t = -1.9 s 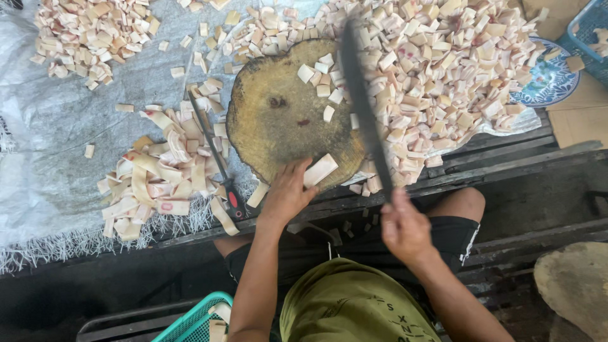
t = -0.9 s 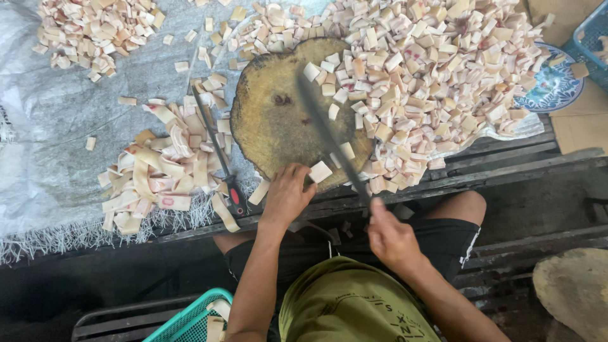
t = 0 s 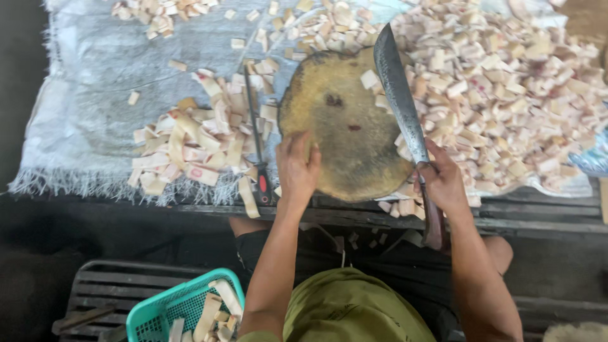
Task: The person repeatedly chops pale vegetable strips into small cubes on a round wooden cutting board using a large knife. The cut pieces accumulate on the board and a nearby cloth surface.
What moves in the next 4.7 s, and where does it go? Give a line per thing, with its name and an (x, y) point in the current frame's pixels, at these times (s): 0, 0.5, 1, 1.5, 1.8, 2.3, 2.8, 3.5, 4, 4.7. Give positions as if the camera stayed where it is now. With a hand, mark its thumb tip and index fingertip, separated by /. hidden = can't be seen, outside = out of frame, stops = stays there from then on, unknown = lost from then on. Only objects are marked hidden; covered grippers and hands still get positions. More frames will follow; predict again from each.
bunch of pale strips: (231, 109) (231, 109) (232, 103) (251, 104) (250, 106) (237, 98) (243, 34) (317, 112) stops
left hand: (311, 148)/(305, 134) (229, 118)/(217, 114) (206, 100)/(201, 91) (234, 87)/(226, 84) (232, 92)/(223, 84) (222, 82)/(222, 72) (234, 46)/(228, 18) (247, 109)/(254, 94) (252, 103)/(251, 88) (257, 97)/(252, 88)
right hand: (423, 167)/(423, 141) (296, 104)/(294, 98) (266, 66)/(271, 63) (242, 90)/(248, 88) (248, 92)/(267, 78) (232, 82)/(237, 74) (248, 39)/(249, 22) (271, 98)/(269, 97) (266, 91)/(262, 87) (413, 124)/(428, 110)

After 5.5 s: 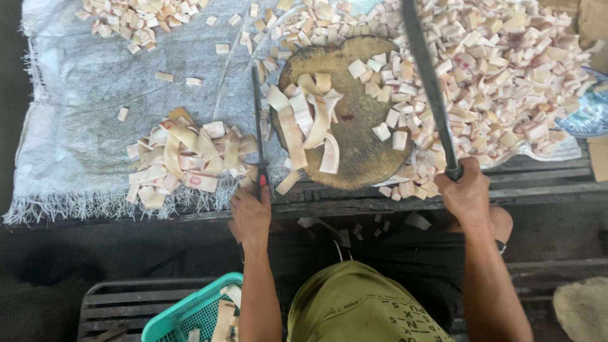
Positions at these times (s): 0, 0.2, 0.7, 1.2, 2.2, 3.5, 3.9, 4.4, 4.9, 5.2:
large machete knife: (436, 100) (458, 119) (404, 114) (451, 105) (349, 203) hidden (448, 100) (409, 147) (352, 166) (374, 150)
honing steel with red and black handle: (259, 138) (258, 134) (260, 139) (257, 167) (336, 137) (378, 165) (399, 149) (359, 165) (322, 134) (233, 127)
left hand: (266, 191)/(246, 191) (270, 183)/(250, 182) (261, 170)/(270, 173) (268, 218)/(272, 220) (314, 206)/(311, 200) (330, 223)/(329, 208) (362, 191)/(360, 180) (320, 219)/(322, 218) (304, 179)/(304, 170) (248, 152)/(244, 153)
right hand: (442, 174)/(455, 173) (441, 198)/(443, 195) (426, 167)/(437, 164) (420, 188)/(426, 178) (381, 244)/(386, 234) (489, 186)/(502, 178) (423, 192)/(427, 186) (462, 171)/(472, 160) (379, 233)/(383, 226) (387, 209)/(385, 211)

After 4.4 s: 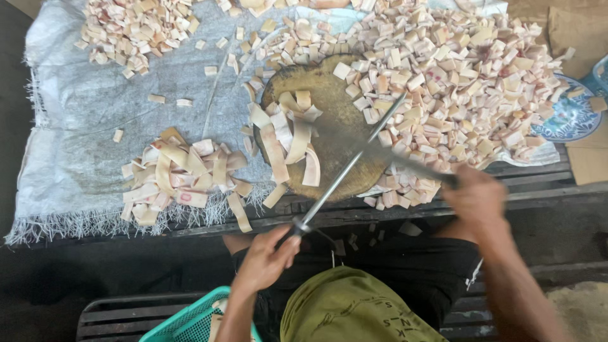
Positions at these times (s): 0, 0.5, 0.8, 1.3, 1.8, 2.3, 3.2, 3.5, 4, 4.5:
large machete knife: (399, 159) (343, 179) (361, 162) (369, 172) (361, 159) (406, 159) (411, 134) (398, 143) (409, 141) (384, 142)
honing steel with red and black handle: (340, 179) (306, 149) (226, 145) (242, 138) stops
long pale strip: (275, 154) (275, 154) (275, 154) (275, 154) (272, 144) (351, 153) (358, 167) (356, 169) (361, 165) (362, 163)
left hand: (302, 233)/(305, 232) (288, 194)/(288, 185) (239, 168)/(236, 170) (274, 162)/(260, 156) (282, 157)/(272, 157) (346, 169)/(344, 144) (343, 185)/(341, 168) (346, 184)/(343, 168) (353, 179)/(350, 165) (358, 175)/(353, 163)
right hand: (446, 182)/(456, 170) (367, 245)/(371, 238) (374, 221)/(372, 223) (376, 210)/(373, 198) (376, 190)/(377, 183) (411, 211)/(423, 184) (418, 209)/(433, 185) (418, 215)/(424, 187) (419, 213)/(433, 190) (404, 214)/(409, 189)

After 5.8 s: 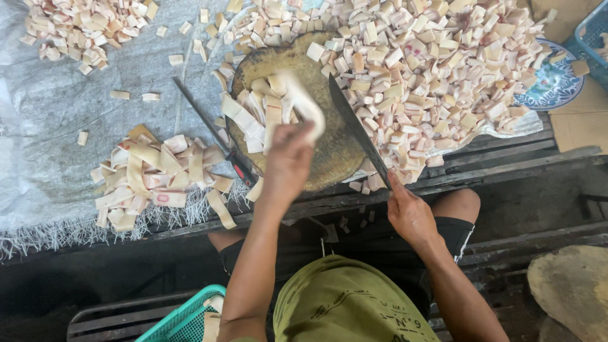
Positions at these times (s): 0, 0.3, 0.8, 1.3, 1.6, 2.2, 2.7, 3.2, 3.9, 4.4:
large machete knife: (367, 144) (377, 138) (369, 139) (375, 124) (354, 152) (375, 125) (348, 146) (347, 192) (370, 145) (346, 159)
curved pale strip: (306, 109) (340, 153) (332, 161) (332, 161) (330, 163) (330, 160) (325, 162) hidden hidden hidden
long pale strip: (273, 123) (273, 123) (273, 123) (273, 123) (273, 123) (273, 123) (273, 123) (269, 122) (318, 165) (318, 167)
left hand: (310, 149)/(313, 130) (315, 180)/(320, 163) (298, 187)/(307, 170) (304, 183)/(311, 168) (304, 183)/(313, 168) (309, 174)/(317, 163) (297, 161)/(297, 147) (260, 138)/(257, 122) (307, 177)/(307, 165) (301, 186)/(295, 169)
right hand: (393, 199)/(393, 170) (399, 196)/(402, 169) (396, 199)/(399, 171) (402, 203)/(408, 175) (386, 208)/(385, 177) (395, 204)/(405, 178) (379, 221)/(381, 194) (390, 245)/(383, 215) (395, 200)/(397, 172) (381, 219)/(378, 189)

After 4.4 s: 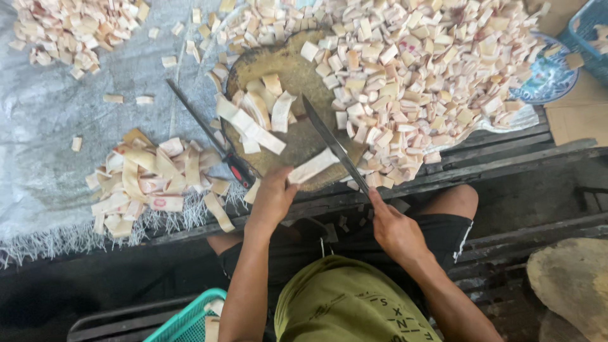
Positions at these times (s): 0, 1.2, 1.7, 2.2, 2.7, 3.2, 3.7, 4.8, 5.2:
large machete knife: (342, 158) (338, 165) (337, 169) (352, 170) (365, 140) (344, 157) (349, 155) (351, 170) (352, 147)
long pale strip: (314, 166) (327, 162) (322, 165) hidden hidden hidden hidden hidden hidden
long whitish strip: (258, 133) (258, 133) (258, 133) (266, 135) (304, 131) (324, 166) (323, 168) (326, 166) hidden
left hand: (298, 185)/(291, 169) (321, 175)/(316, 160) (313, 178)/(303, 160) (242, 134)/(244, 120) (302, 137)/(302, 123) (310, 187)/(304, 167) (315, 185)/(311, 170) (266, 144)/(258, 128) (250, 114)/(214, 111)
right hand: (377, 217)/(374, 188) (372, 224)/(367, 195) (371, 227)/(366, 197) (387, 222)/(384, 192) (389, 196)/(391, 169) (375, 217)/(372, 187) (380, 213)/(378, 189) (387, 233)/(386, 200) (384, 201)/(382, 175)

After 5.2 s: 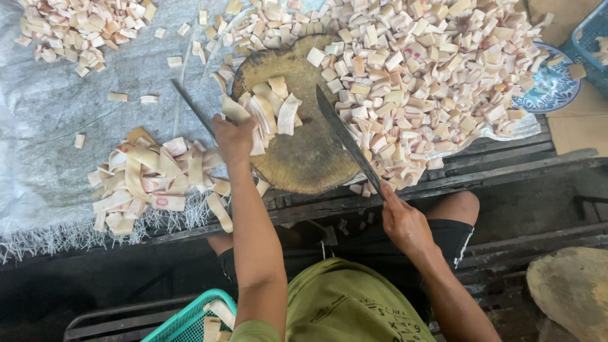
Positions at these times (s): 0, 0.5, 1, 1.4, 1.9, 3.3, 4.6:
large machete knife: (355, 152) (352, 149) (387, 146) (352, 161) (354, 146) (350, 149) (449, 88)
long cream strip: (237, 112) (236, 107) (332, 170) (323, 177) (320, 175) (323, 164) hidden
left hand: (254, 117)/(217, 113) (242, 108)/(237, 103) (307, 189)/(309, 174) (294, 198)/(300, 181) (294, 193)/(301, 181) (301, 184)/(305, 178) (293, 126)/(275, 107)
right hand: (386, 207)/(385, 181) (382, 200)/(379, 170) (405, 211)/(413, 185) (385, 219)/(382, 190) (387, 216)/(390, 189) (384, 227)/(389, 202) (454, 111)/(458, 85)

